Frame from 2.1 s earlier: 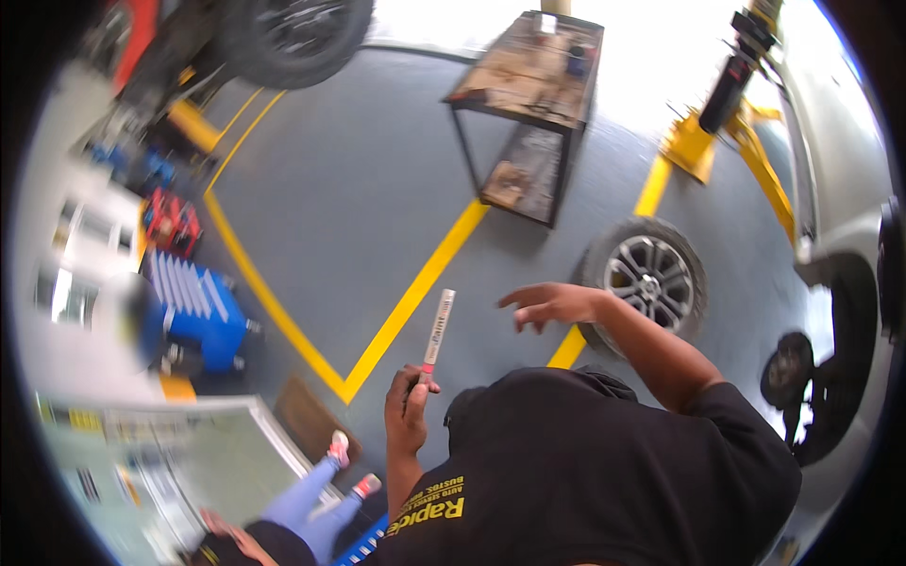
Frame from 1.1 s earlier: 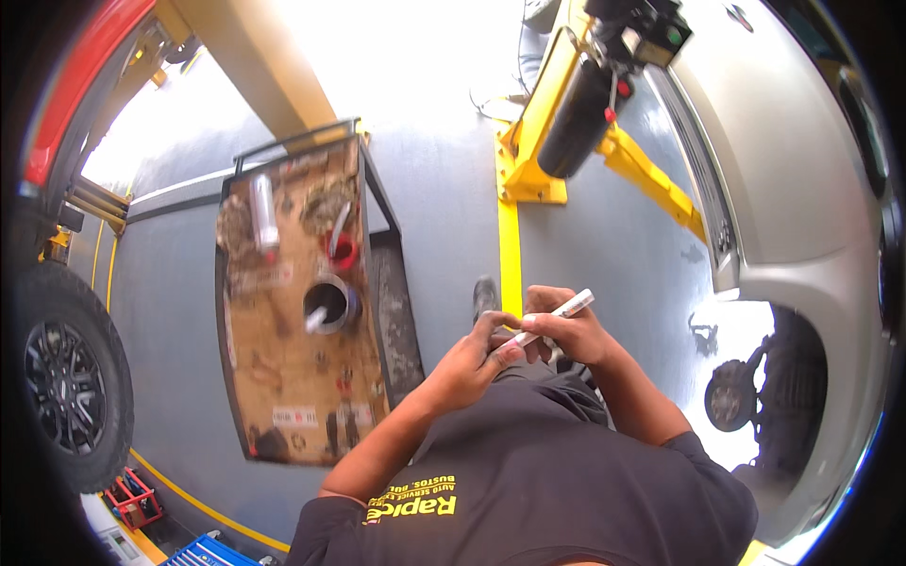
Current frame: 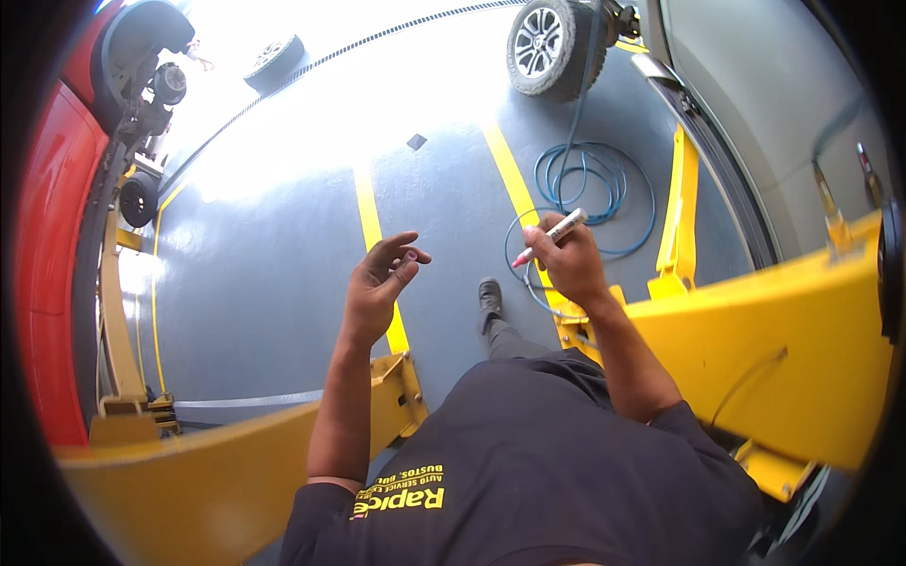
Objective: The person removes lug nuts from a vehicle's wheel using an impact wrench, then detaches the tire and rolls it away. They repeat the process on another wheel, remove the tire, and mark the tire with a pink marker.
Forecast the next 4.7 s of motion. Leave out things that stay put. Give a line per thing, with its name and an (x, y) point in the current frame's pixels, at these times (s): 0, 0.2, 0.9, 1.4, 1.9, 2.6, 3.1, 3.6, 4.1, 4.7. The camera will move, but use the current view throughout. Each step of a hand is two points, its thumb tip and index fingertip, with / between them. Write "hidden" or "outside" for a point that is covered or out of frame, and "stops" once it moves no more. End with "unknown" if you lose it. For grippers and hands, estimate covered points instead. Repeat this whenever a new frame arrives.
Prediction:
white paint marker with pink tip: (549, 238) (529, 97) outside outside outside outside outside stops
small pink and white marker cap: (411, 256) (378, 204) outside outside outside outside outside stops
left hand: (403, 264)/(406, 244) (383, 208)/(381, 197) outside outside outside outside outside stops
right hand: (544, 223)/(548, 240) (507, 82)/(513, 105) outside outside outside outside outside stops

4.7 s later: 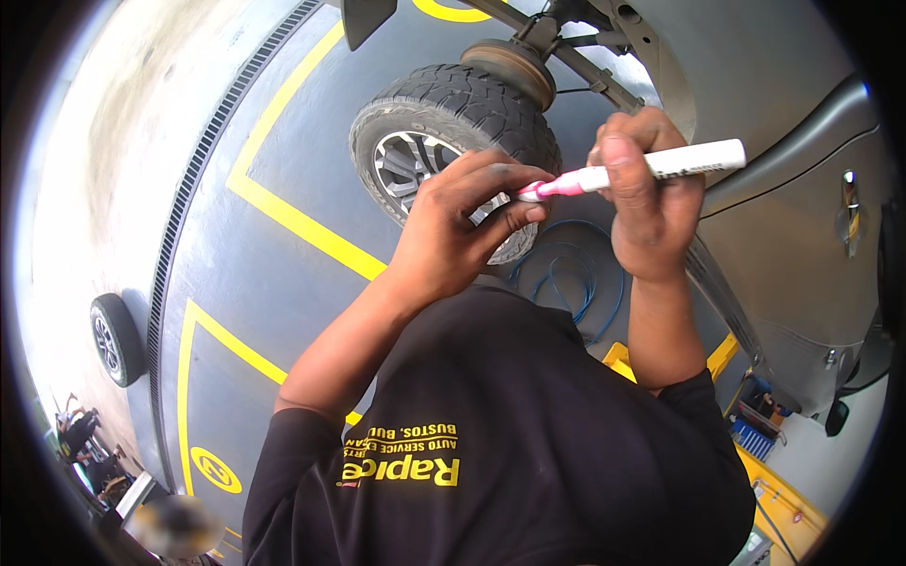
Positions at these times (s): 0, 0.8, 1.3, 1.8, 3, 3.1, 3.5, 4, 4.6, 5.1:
white paint marker with pink tip: (643, 167) (598, 168) (595, 147) (508, 215) (488, 251) (488, 253) (467, 249) (445, 239) (435, 253) (435, 257)
small pink and white marker cap: (529, 192) hidden hidden (363, 256) (338, 207) (337, 209) (308, 237) (308, 243) (306, 231) (310, 232)
off-road tire on alloy wheel: (453, 150) (443, 166) (440, 175) (386, 244) (394, 267) (394, 267) (378, 271) (381, 271) stops
left hand: (541, 217)/(541, 181) (493, 72)/(483, 67) (476, 116)/(475, 101) (371, 250)/(366, 246) (347, 206)/(348, 206) (347, 207)/(348, 209) (316, 236)/(317, 238) (315, 242)/(316, 242) (313, 229)/(314, 230) (316, 231)/(318, 235)
right hand: (609, 140)/(615, 162) (588, 158)/(581, 168) (585, 142)/(583, 136) (502, 211)/(507, 201) (487, 249)/(484, 242) (484, 250)/(484, 245) (461, 244)/(459, 245) (438, 233)/(435, 244) (425, 247)/(426, 257) (424, 251)/(425, 260)

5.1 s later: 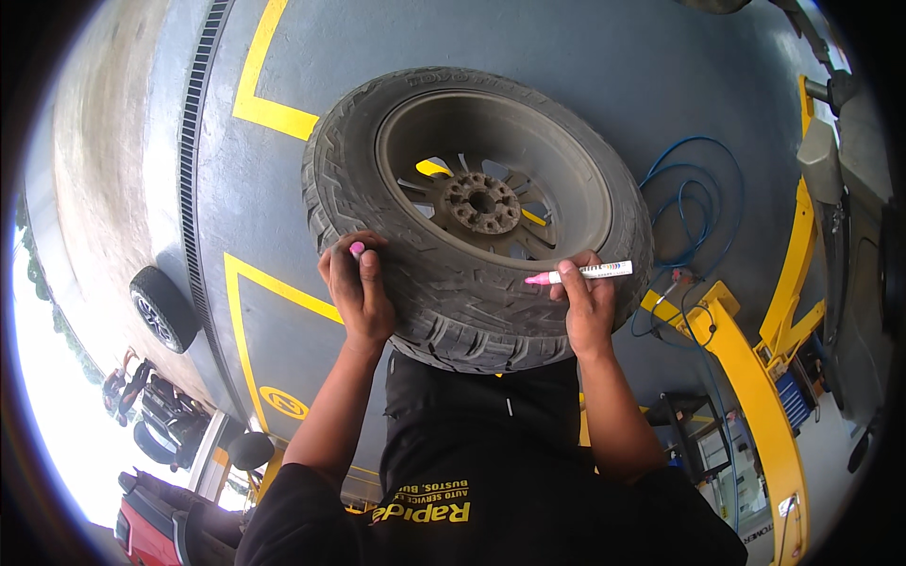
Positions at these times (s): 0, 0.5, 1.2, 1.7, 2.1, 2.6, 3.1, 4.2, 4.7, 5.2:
white paint marker with pink tip: (580, 273) (584, 268) (503, 226) (492, 226) (580, 190) (571, 234) (572, 244) (577, 244) (583, 236) (582, 233)
small pink and white marker cap: (357, 249) (357, 250) (358, 246) (355, 248) (349, 248) (337, 243) (335, 243) (337, 244) (328, 242) (322, 241)
off-road tire on alloy wheel: (476, 216) (473, 214) (457, 222) (446, 224) (458, 215) (470, 206) (471, 213) (472, 220) stops
left hand: (368, 251)/(373, 244) (367, 251)/(375, 246) (368, 250)/(375, 242) (369, 251)/(379, 243) (360, 251)/(364, 240) (345, 247)/(352, 235) (346, 247)/(351, 234) (338, 248)/(355, 235) (336, 241)/(345, 231) (329, 245)/(339, 232)
right hand: (564, 262)/(563, 273) (571, 257)/(567, 268) (473, 220)/(481, 236) (464, 223)/(472, 234) (579, 174)/(568, 187) (542, 233)/(550, 239) (543, 242)/(556, 249) (546, 239)/(556, 250) (553, 231)/(562, 242) (552, 229)/(565, 241)

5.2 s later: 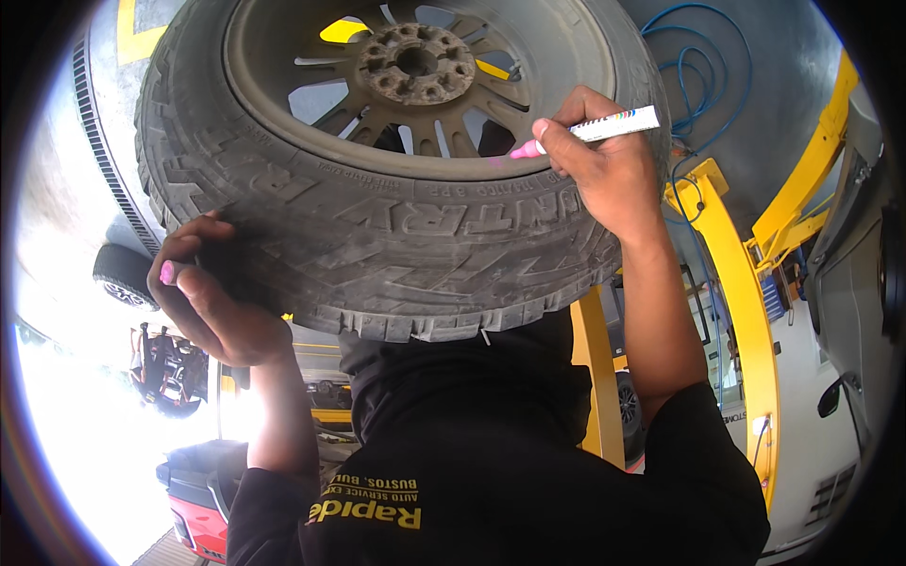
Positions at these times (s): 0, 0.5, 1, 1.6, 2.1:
white paint marker with pink tip: (586, 133) (572, 132) (594, 134) (562, 117) (562, 109)
right hand: (536, 127)/(558, 143) (524, 130)/(551, 144) (544, 125)/(565, 141) (510, 118)/(534, 138) (520, 100)/(542, 128)

